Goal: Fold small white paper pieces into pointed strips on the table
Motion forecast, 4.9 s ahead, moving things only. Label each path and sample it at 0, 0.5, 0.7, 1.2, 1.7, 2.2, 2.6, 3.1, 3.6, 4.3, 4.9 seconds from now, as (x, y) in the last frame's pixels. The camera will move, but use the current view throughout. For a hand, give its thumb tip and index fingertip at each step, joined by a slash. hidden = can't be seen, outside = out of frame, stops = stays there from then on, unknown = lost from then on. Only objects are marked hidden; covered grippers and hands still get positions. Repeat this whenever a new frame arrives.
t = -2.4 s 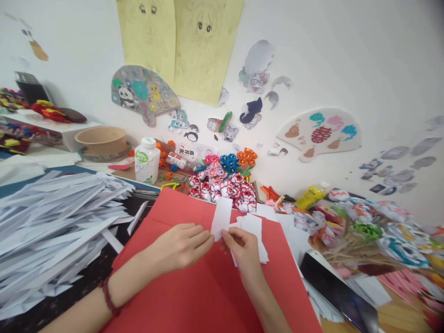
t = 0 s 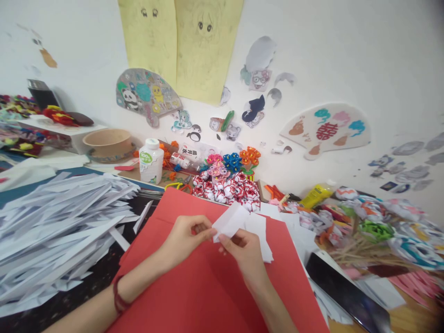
small white paper piece: (230, 221) (230, 222) (229, 220) (230, 222) (233, 222) (234, 223) (237, 221) (237, 220) (231, 233) (219, 249) (220, 249)
left hand: (217, 230)/(214, 236) (218, 231)/(215, 237) (217, 229)/(214, 236) (218, 232)/(215, 239) (221, 233)/(217, 247) (223, 242)/(218, 249) (221, 236)/(219, 245) (218, 239)/(219, 241) (218, 233)/(211, 249) (213, 231)/(215, 235) (214, 222)/(213, 226)
right hand: (221, 235)/(218, 237) (221, 235)/(218, 238) (220, 236)/(216, 234) (221, 235)/(218, 239) (224, 234)/(224, 241) (225, 233)/(225, 240) (227, 230)/(228, 238) (227, 230)/(227, 237) (230, 228)/(226, 230) (216, 236)/(222, 252) (217, 238)/(213, 248)

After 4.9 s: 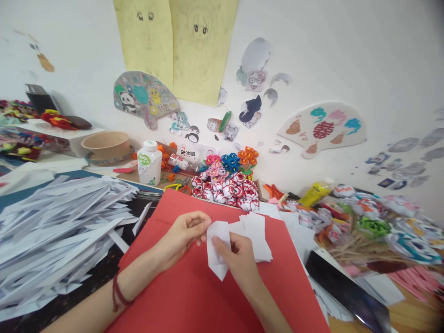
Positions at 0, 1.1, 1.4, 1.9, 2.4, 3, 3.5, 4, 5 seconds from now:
small white paper piece: (219, 249) (218, 252) (219, 254) (218, 253) (220, 253) (221, 252) (226, 248) (225, 251) (225, 223)
left hand: (212, 222)/(212, 226) (217, 229)/(208, 238) (216, 229)/(214, 235) (211, 227)/(212, 235) (211, 228)/(208, 239) (213, 232)/(210, 243) (215, 234)/(210, 243) (215, 228)/(213, 236) (210, 241)/(219, 238)
right hand: (215, 237)/(212, 248) (217, 237)/(221, 251) (218, 236)/(222, 251) (216, 238)/(221, 253) (217, 240)/(221, 252) (218, 238)/(219, 252) (222, 235)/(228, 250) (221, 235)/(224, 249) (224, 231)/(226, 244)

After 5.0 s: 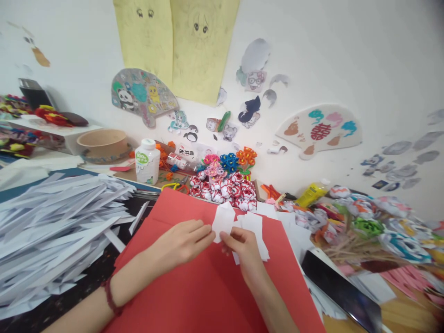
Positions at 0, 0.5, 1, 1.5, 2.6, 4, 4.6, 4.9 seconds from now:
left hand: (208, 241)/(216, 237) (209, 235)/(213, 239) (215, 232)/(207, 241) (211, 227)/(207, 241) (215, 236)/(208, 241) (214, 237)/(209, 239) (211, 234)/(210, 237) (210, 234)/(209, 238)
right hand: (222, 231)/(224, 243) (218, 233)/(219, 245) (217, 235)/(215, 236) (219, 235)/(215, 239) (218, 240)/(214, 245) stops

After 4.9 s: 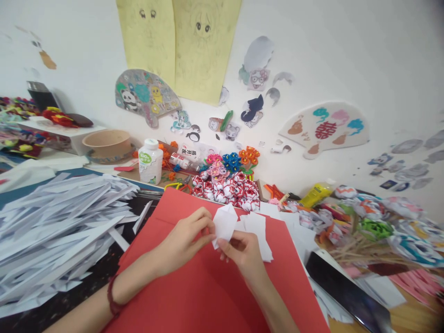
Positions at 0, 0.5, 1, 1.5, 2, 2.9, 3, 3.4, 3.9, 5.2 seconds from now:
small white paper piece: (225, 224) (224, 223) (226, 221) (224, 220) (225, 222) (225, 224) (225, 224) (226, 221) (227, 221) (208, 243)
left hand: (213, 234)/(211, 238) (211, 233)/(211, 237) (215, 229)/(211, 231) (220, 236)/(212, 242) (218, 234)/(211, 240) (215, 230)/(207, 244) (214, 229)/(207, 244) (219, 236)/(212, 246) (218, 235)/(217, 248) (202, 234)/(201, 234)

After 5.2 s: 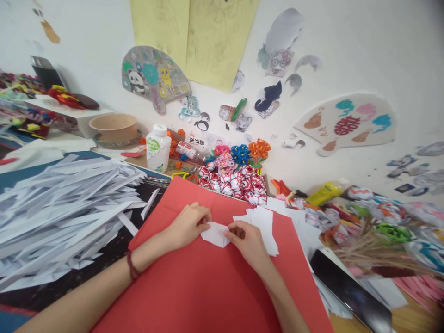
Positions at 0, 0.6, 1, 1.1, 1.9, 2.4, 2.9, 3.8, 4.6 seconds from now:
left hand: (209, 225)/(209, 225) (210, 221)/(213, 227) (209, 222)/(211, 231) (209, 224)/(210, 233) (209, 234)/(206, 238) (204, 235)/(206, 239) (214, 227)/(211, 227) (216, 228)/(210, 231) (211, 225)/(205, 232)
right hand: (227, 231)/(227, 232) (230, 231)/(223, 229) (229, 232)/(222, 236) (228, 233)/(224, 239) (226, 236)/(222, 240) (231, 240)/(221, 241) (226, 234)/(222, 233) (226, 237)/(225, 240) (230, 228)/(229, 228)

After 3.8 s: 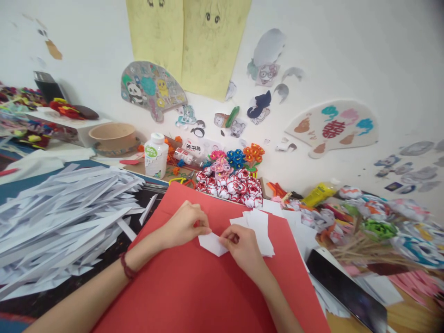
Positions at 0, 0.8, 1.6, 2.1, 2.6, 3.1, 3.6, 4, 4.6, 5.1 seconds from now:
small white paper piece: (213, 243) (212, 233) (215, 238) (215, 240) (216, 241) (214, 240) (213, 239) (214, 239) (216, 242) (215, 243)
left hand: (212, 231)/(207, 233) (208, 227)/(201, 235) (209, 228)/(214, 234) (211, 234)/(211, 241) (209, 240)/(206, 242) (203, 233)/(203, 241) (205, 226)/(206, 229) (210, 233)/(208, 231) (214, 234)/(209, 239) (209, 242)/(205, 246)
right hand: (223, 239)/(222, 242) (226, 230)/(225, 230) (229, 235)/(222, 236) (227, 236)/(219, 241) (224, 238)/(223, 245) (236, 245)/(223, 247) (227, 244)/(222, 246) (225, 239)/(224, 238) (226, 238)/(224, 246) (226, 246)/(226, 249)

